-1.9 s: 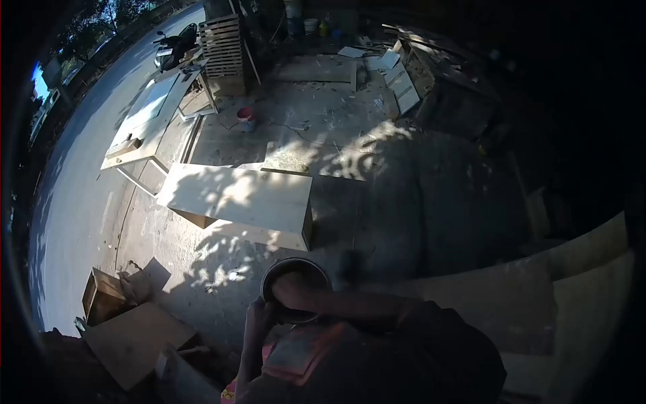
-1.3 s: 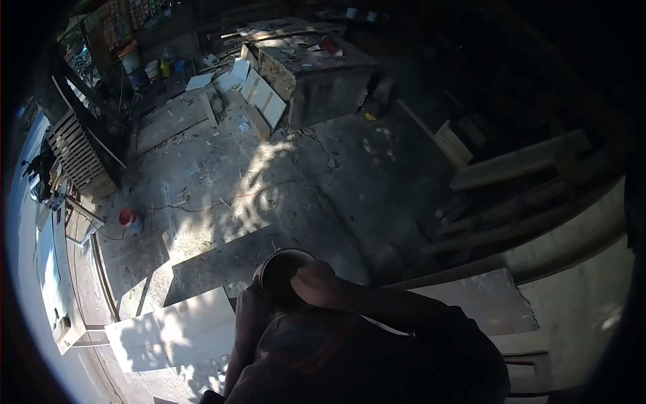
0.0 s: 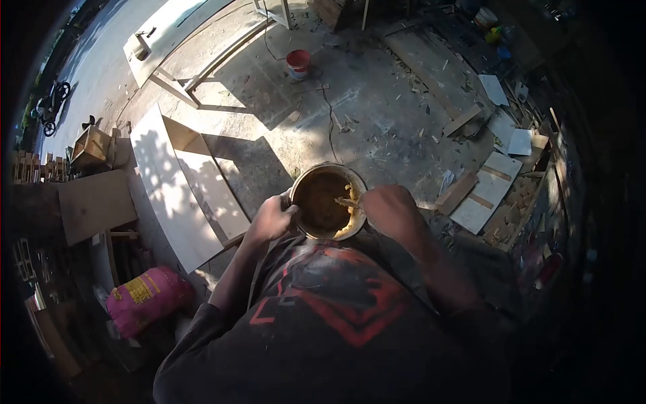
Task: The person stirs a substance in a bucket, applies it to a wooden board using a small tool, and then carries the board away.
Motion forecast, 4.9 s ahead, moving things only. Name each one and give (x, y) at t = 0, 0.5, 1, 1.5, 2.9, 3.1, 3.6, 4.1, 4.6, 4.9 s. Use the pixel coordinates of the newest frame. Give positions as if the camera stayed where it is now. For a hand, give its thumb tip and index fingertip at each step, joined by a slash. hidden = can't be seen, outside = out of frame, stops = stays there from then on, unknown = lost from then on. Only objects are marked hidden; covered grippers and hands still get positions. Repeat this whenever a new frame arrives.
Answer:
small white bucket of wood filler: (328, 202) (284, 137) (310, 96) (401, 40) outside outside stops
putty knife: (349, 203) hidden hidden hidden (478, 2) (482, 4) stops
left hand: (295, 204)/(301, 196) (256, 150)/(262, 152) (280, 103)/(283, 107) (380, 37)/(374, 41) outside outside outside outside outside outside
right hand: (367, 206)/(363, 201) (297, 140)/(303, 140) (312, 102)/(315, 104) (388, 47)/(390, 51) outside/(474, 2) stops

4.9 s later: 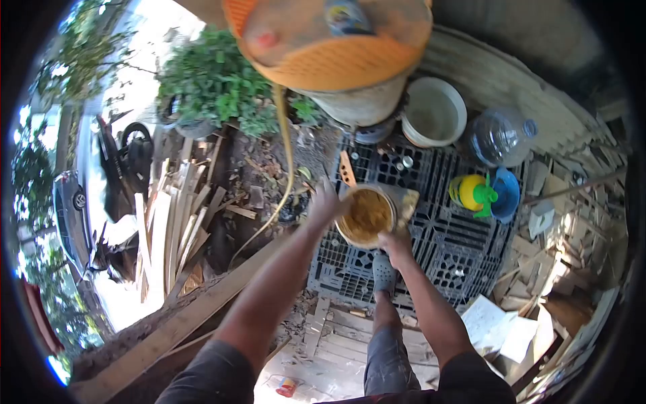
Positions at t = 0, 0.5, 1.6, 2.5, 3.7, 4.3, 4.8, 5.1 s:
small white bucket of wood filler: (365, 215) (323, 403) outside outside stops
putty knife: (407, 209) (335, 386) hidden hidden outside outside outside outside
left hand: (351, 200)/(321, 175) outside outside outside outside stops
right hand: (381, 236)/(383, 223) outside/(337, 388) outside outside outside outside outside outside

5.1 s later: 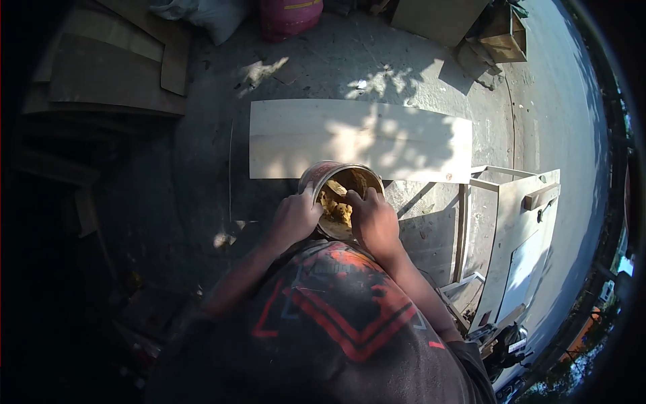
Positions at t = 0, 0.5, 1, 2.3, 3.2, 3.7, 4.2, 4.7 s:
small white bucket of wood filler: (343, 200) (314, 158) (388, 190) (528, 245) hidden hidden hidden hidden
putty knife: (340, 190) (344, 175) (393, 208) (538, 278) hidden hidden (467, 152) (466, 152)
left hand: (317, 198)/(311, 193) (285, 164)/(283, 168) (346, 178)/(341, 175) (422, 204)/(424, 201) (333, 123)/(323, 107) (414, 157)/(408, 136) (200, 166)/(185, 171) (370, 163)/(366, 141)
right hand: (361, 205)/(357, 195) (356, 196)/(355, 190) (399, 228)/(407, 228) (533, 266)/(530, 268) (497, 228)/(494, 227) (521, 201)/(521, 198) (459, 152)/(455, 159) (460, 148)/(456, 156)

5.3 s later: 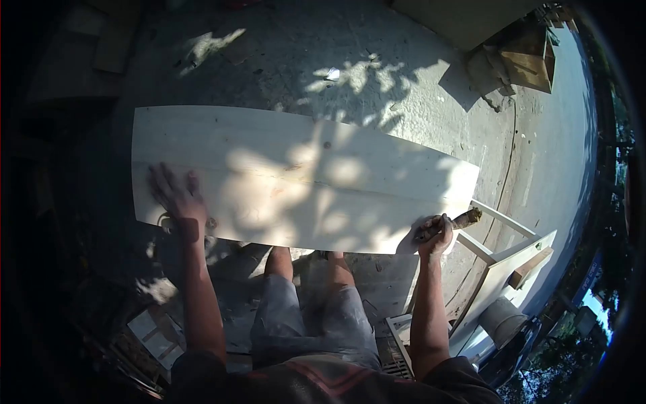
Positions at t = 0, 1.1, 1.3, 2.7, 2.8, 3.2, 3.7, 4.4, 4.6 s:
putty knife: (463, 219) (383, 169) (382, 171) (380, 165) (375, 165) (367, 175) (366, 161) (405, 161) (403, 170)
left hand: (192, 172)/(162, 161) (267, 180)/(230, 171) stops
right hand: (448, 213)/(439, 218) (395, 195)/(392, 188) (393, 187)/(389, 181) (392, 181)/(390, 176) (388, 184)/(384, 177) (375, 193)/(369, 183) (377, 175)/(370, 169) (412, 184)/(410, 171) (412, 178)/(408, 176)

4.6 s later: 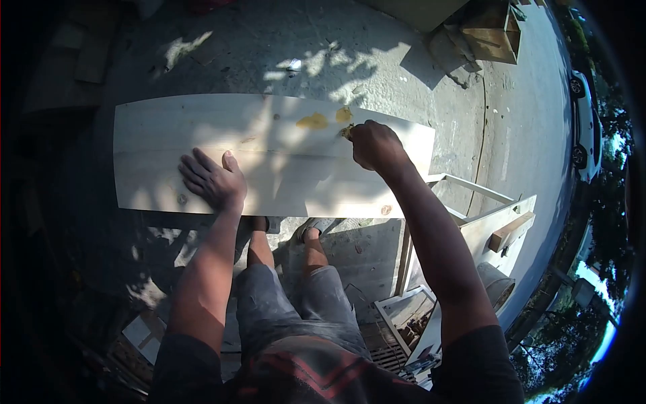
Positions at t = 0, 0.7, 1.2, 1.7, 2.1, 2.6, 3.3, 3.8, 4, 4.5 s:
putty knife: (348, 132) (340, 152) (339, 151) (336, 151) (332, 152) (319, 152) (420, 166) (427, 148) (433, 142) (434, 142)
left hand: (227, 154)/(194, 149) (228, 155)/(195, 150) (228, 155)/(195, 150) (227, 153)/(196, 148) (227, 154)/(194, 149) (227, 155)/(195, 149) (267, 172)/(220, 153) (298, 196)/(234, 168) stops
right hand: (358, 138)/(355, 137) (349, 175)/(346, 167) (349, 174)/(346, 163) (338, 176)/(339, 165) (337, 167)/(337, 161) (314, 176)/(319, 168) (421, 176)/(420, 172) (421, 166)/(425, 160) (432, 159)/(433, 159) (440, 154)/(437, 154)

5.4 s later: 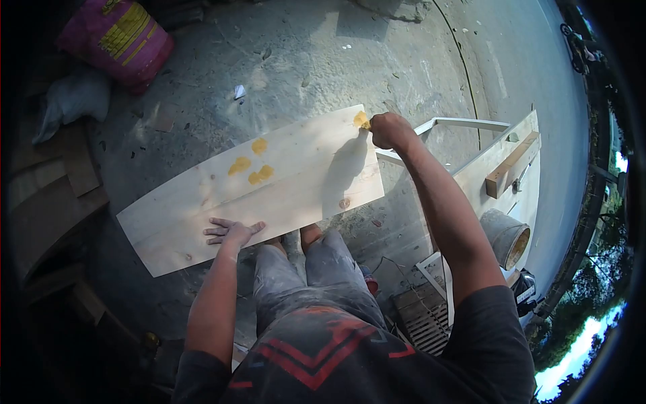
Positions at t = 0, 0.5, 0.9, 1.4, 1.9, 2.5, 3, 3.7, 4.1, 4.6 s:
putty knife: (364, 123) (331, 182) (374, 190) (373, 182) (375, 172) (344, 226) (342, 215) (229, 217) (218, 226) (211, 220)
left hand: (263, 223)/(210, 222) (264, 223)/(210, 222) (263, 228)/(214, 221) (264, 228)/(211, 219) (263, 225)/(209, 221) (264, 225)/(209, 218) (266, 227)/(210, 219) (198, 245)/(166, 248) (193, 250)/(157, 253) (193, 251)/(157, 253)
right hand: (376, 129)/(373, 127) (338, 192)/(336, 190) (367, 204)/(373, 196) (373, 200)/(375, 195) (379, 184)/(382, 182) (344, 238)/(346, 231) (338, 227)/(345, 220) (235, 238)/(237, 221) (221, 242)/(224, 231) (214, 227)/(219, 219)

